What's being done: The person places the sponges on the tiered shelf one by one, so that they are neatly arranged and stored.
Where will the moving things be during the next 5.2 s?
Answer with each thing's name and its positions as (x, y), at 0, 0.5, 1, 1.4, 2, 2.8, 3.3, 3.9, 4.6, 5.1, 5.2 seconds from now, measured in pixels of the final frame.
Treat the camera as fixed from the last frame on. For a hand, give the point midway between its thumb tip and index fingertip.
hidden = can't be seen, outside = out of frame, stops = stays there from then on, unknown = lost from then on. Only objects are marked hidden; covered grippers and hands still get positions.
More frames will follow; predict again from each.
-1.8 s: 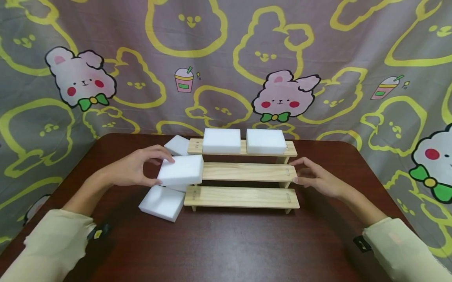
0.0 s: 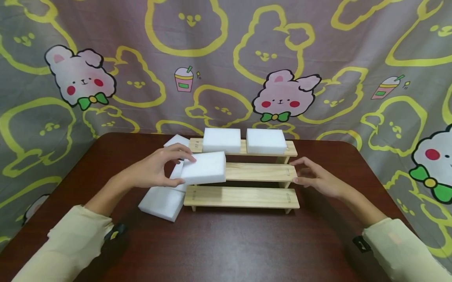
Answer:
white rectangular sponge: (204, 168) (210, 168) (219, 169) (223, 170) (231, 171) (246, 172) (257, 172) (266, 173) stops
left hand: (189, 173) (195, 174) (204, 174) (208, 175) (217, 176) (231, 176) (242, 177) (251, 178) stops

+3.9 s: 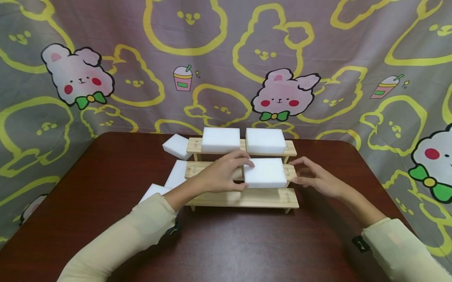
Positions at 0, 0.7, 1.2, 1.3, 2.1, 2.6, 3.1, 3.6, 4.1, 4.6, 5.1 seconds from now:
left hand: (250, 177) (250, 178) (251, 176) (252, 176) (254, 171) (254, 170) (227, 167) (180, 151) (165, 153) (169, 151) (171, 153)

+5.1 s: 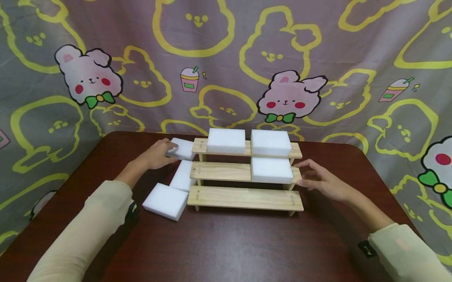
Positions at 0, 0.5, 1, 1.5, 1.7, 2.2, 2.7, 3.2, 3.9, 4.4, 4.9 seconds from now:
white rectangular sponge: (182, 149) (178, 152) (174, 154) (171, 156) (171, 155) (170, 156) (165, 148) (167, 150) (165, 151) (170, 157) (169, 160)
left hand: (176, 153) (171, 156) (167, 159) (164, 161) (164, 160) (163, 158) (157, 151) (157, 153) (156, 155) (160, 161) (160, 163)

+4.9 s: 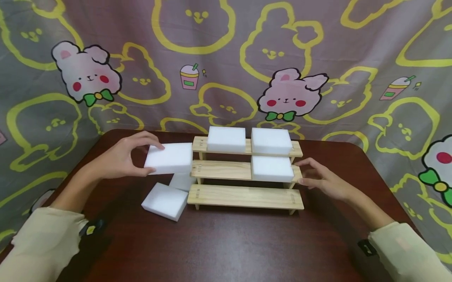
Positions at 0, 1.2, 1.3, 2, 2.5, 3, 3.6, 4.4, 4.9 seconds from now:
white rectangular sponge: (169, 158) (204, 170) (207, 171) (219, 171) (220, 171) (223, 168) stops
left hand: (159, 162) (192, 173) (195, 174) (206, 175) (207, 175) (211, 171) (213, 169) (174, 181) (158, 194)

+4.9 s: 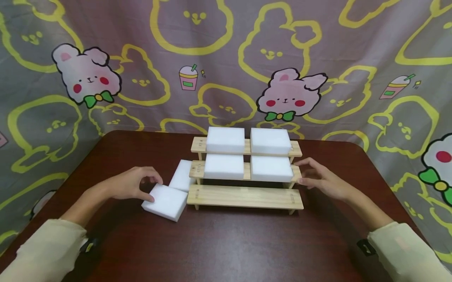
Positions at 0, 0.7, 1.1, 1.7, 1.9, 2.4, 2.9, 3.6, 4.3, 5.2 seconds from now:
white rectangular sponge: (165, 201) (161, 197) (161, 196) (159, 196) (158, 195) (163, 194) (174, 194) (198, 197) (207, 196) (223, 203)
left hand: (158, 195) (152, 193) (152, 194) (149, 191) (149, 190) (153, 189) (165, 191) (187, 196) (198, 198) (213, 205)

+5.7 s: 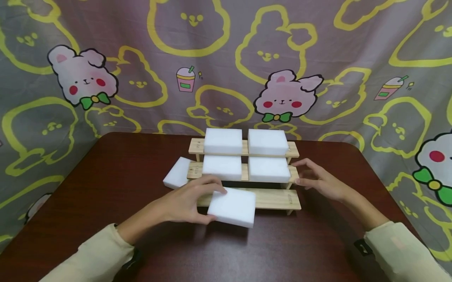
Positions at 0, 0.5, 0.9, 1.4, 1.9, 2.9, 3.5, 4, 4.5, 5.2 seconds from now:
white rectangular sponge: (232, 207) (242, 205) (249, 206) (255, 204) (260, 203) (259, 203) (261, 200) (266, 197) stops
left hand: (222, 207) (231, 206) (237, 206) (243, 205) (247, 205) (247, 207) (249, 205) (252, 201) (255, 198) (245, 197)

